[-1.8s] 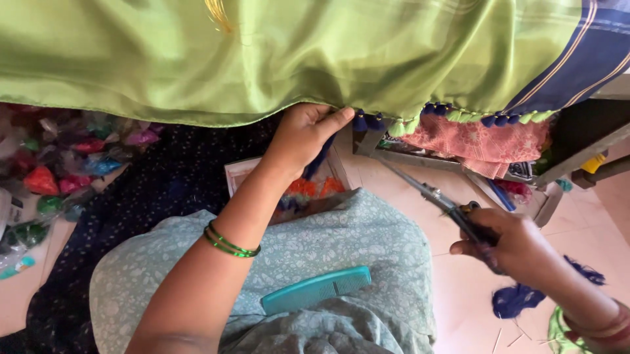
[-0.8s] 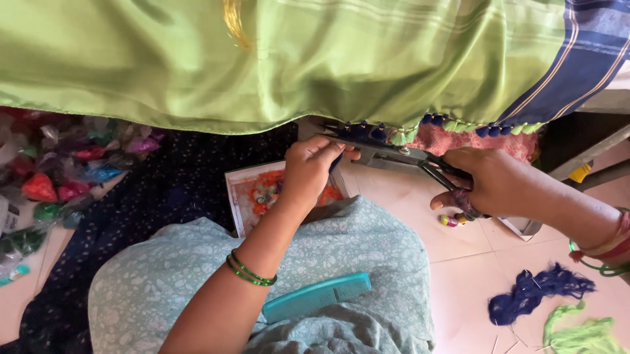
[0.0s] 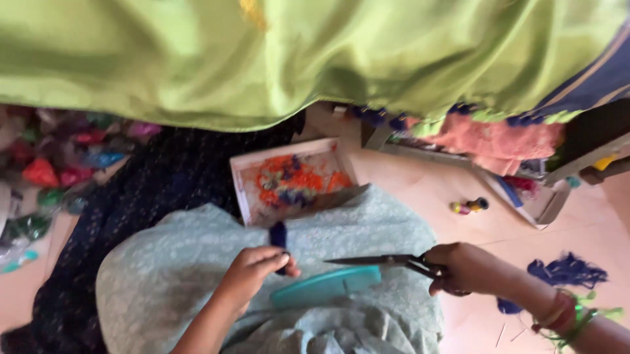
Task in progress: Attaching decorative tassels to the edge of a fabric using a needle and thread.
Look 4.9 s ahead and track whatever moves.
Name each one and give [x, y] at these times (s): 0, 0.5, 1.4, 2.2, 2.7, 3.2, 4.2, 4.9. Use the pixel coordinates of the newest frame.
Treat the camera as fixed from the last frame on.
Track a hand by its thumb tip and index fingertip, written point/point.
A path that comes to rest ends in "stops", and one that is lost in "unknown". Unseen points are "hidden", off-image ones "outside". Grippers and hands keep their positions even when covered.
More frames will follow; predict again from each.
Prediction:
black-handled scissors: [399, 261] [368, 257] stops
blue thread bundle on a needle: [280, 241] [264, 255] hidden [442, 213] [442, 213] [442, 213] [392, 218] [273, 217]
light green thread bundle on a needle: hidden hidden [557, 288] [557, 288] [557, 288] [553, 276] [497, 223] [335, 240]
green satin fabric with tassels: [325, 57] [325, 57] [329, 73] [345, 89] [280, 71] stops
left hand: [284, 258]/[292, 264] [245, 279]/[257, 284] [375, 119]/[378, 114] [293, 102]/[301, 100] [288, 127]/[301, 123] [247, 148]/[254, 145] [333, 220]/[325, 216] [323, 238]/[325, 229]
right hand: [428, 294]/[432, 273] [288, 233]/[277, 224] [523, 209]/[566, 193] [483, 289]/[488, 290] [510, 322]/[527, 321] [516, 327]/[521, 329] [567, 222]/[574, 222] [346, 227]/[341, 215]

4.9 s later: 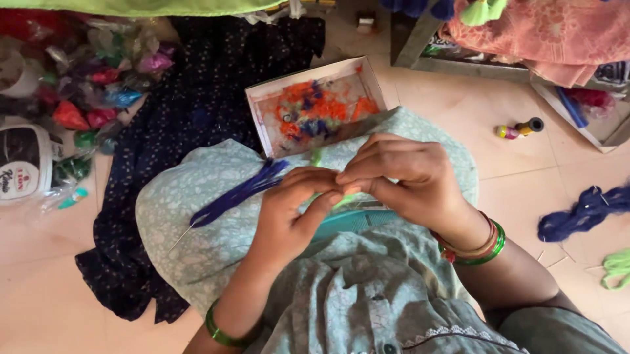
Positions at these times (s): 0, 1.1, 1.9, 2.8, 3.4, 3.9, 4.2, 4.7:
turquoise comb: [349, 222] [455, 146] [443, 161] [457, 144] [483, 143] [421, 156] [435, 150] [456, 149]
light green thread bundle on a needle: [340, 200] [319, 112] [413, 172] [405, 168] [403, 168] [395, 166] stops
left hand: [332, 195]/[333, 185] [349, 50]/[345, 42] [351, 197]/[349, 199] [349, 190]/[347, 195] [339, 191]/[336, 195] [333, 191]/[329, 196] stops
right hand: [355, 182]/[347, 169] [440, 188]/[422, 179] [473, 190]/[475, 172] [468, 184]/[473, 175] [484, 175]/[494, 170] [466, 185]/[461, 171] [467, 187]/[465, 169] [478, 188]/[478, 173]

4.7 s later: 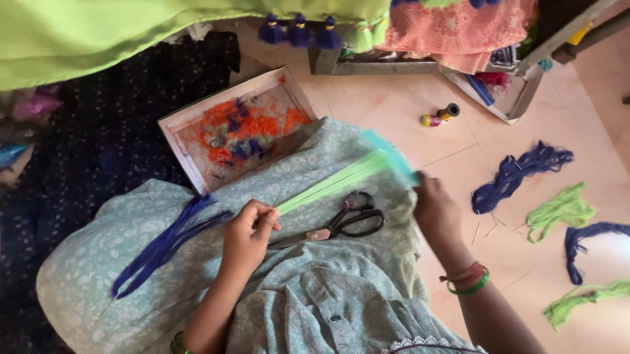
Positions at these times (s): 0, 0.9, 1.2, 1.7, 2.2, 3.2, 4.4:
turquoise comb: [392, 159] [369, 219] [334, 252] stops
light green thread bundle on a needle: [335, 183] [63, 161] [213, 151] [390, 139] [292, 165] hidden [264, 154]
green satin fabric with tassels: [113, 28] [113, 28] [113, 28] [113, 28] [232, 10] [226, 14] [223, 16]
left hand: [277, 213]/[273, 218] [208, 165]/[200, 166] [297, 203]/[290, 191] [275, 180]/[270, 183] [282, 114]/[285, 94] [278, 124]/[281, 106] [280, 106]/[293, 98]
right hand: [418, 191]/[417, 177] [388, 204]/[382, 187] [312, 206]/[305, 193] [580, 69]/[558, 77] [316, 125]/[312, 125] [319, 130]/[308, 125] [299, 93]/[300, 85]

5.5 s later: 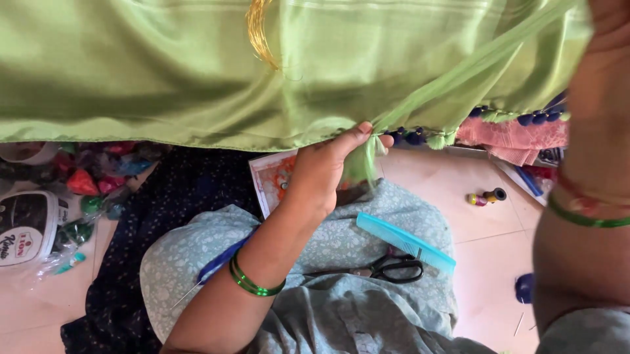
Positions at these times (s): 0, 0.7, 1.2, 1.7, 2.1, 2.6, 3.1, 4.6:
turquoise comb: [406, 242] [406, 242] [406, 242] [406, 242] [406, 242] [394, 231] [450, 164] [338, 253]
light green thread bundle on a needle: [443, 84] [480, 103] [411, 218] [376, 158] [371, 167] [362, 170] [358, 168] [370, 150]
green satin fabric with tassels: [330, 71] [321, 68] [341, 72] [335, 71] [330, 88] [336, 88] [330, 67] [333, 72]
left hand: [365, 126]/[375, 129] [367, 135]/[379, 133] [378, 142]/[380, 129] [377, 148]/[383, 154] [379, 120]/[376, 123] [380, 126]/[387, 134] [380, 125]/[380, 142] [372, 159]/[378, 158]

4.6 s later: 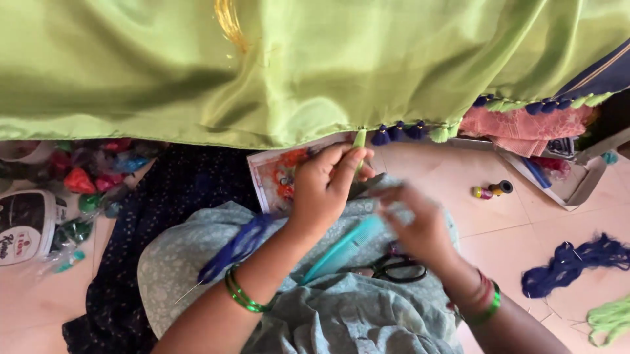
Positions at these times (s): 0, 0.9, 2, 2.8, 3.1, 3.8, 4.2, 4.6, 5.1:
light green thread bundle on a needle: [360, 146] [346, 159] [355, 167] [365, 154] [366, 160] [363, 157] [344, 175] [326, 181] [337, 174]
green satin fabric with tassels: [320, 67] [307, 67] [296, 51] [315, 63] [315, 61] [315, 62] [315, 63] [303, 53] [308, 58]
thin gold thread strand: hidden hidden hidden hidden [366, 172] [359, 179] [379, 156] [365, 144] [374, 146]
left hand: [361, 154]/[369, 154] [359, 152]/[354, 152] [362, 135]/[369, 133] [358, 135]/[366, 140] [364, 139]/[371, 144] [362, 137]/[369, 142] [360, 140]/[367, 146] [362, 137]/[359, 147] [365, 146]/[367, 151]
right hand: [371, 212]/[369, 197] [369, 124]/[371, 117] outside [617, 154]/[613, 153] [366, 183]/[389, 163] [369, 196]/[361, 185] [400, 168]/[391, 163] [386, 150]/[387, 144] [396, 153]/[391, 153]

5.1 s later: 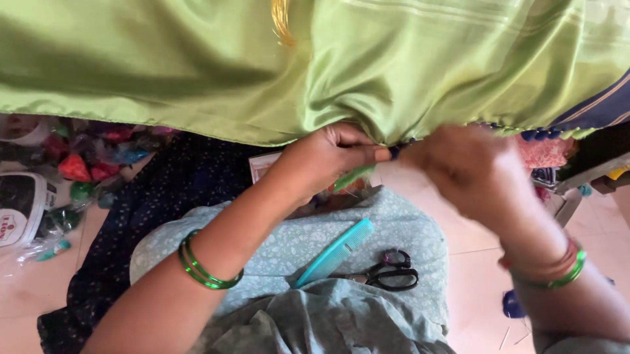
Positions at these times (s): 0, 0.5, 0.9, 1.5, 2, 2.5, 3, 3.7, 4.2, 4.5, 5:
light green thread bundle on a needle: [352, 177] [358, 130] [351, 151] [342, 182] [355, 163] [346, 179] [357, 171] [375, 158] [365, 166] [355, 173] [361, 167]
thin gold thread strand: [392, 152] [353, 127] [374, 140] [374, 161] [367, 147] [372, 158] [368, 145] [379, 145] [369, 142] stops
left hand: [383, 153]/[382, 157] [354, 141]/[358, 134] [366, 142]/[369, 131] [360, 150]/[359, 144] [373, 155]/[371, 142] [362, 153]/[362, 148] [361, 153]/[364, 139] [378, 153]/[365, 147] [360, 143]/[353, 145] [354, 129]/[357, 137] [348, 147]/[349, 141]
right hand: [414, 161]/[410, 160] [355, 118]/[348, 114] [367, 114]/[366, 111] [405, 167]/[392, 161] [385, 131]/[381, 115] [402, 161]/[386, 162] [365, 126]/[360, 117] [385, 146]/[381, 146] [385, 148]/[384, 147] [382, 148]/[382, 147] [379, 148]/[380, 147]

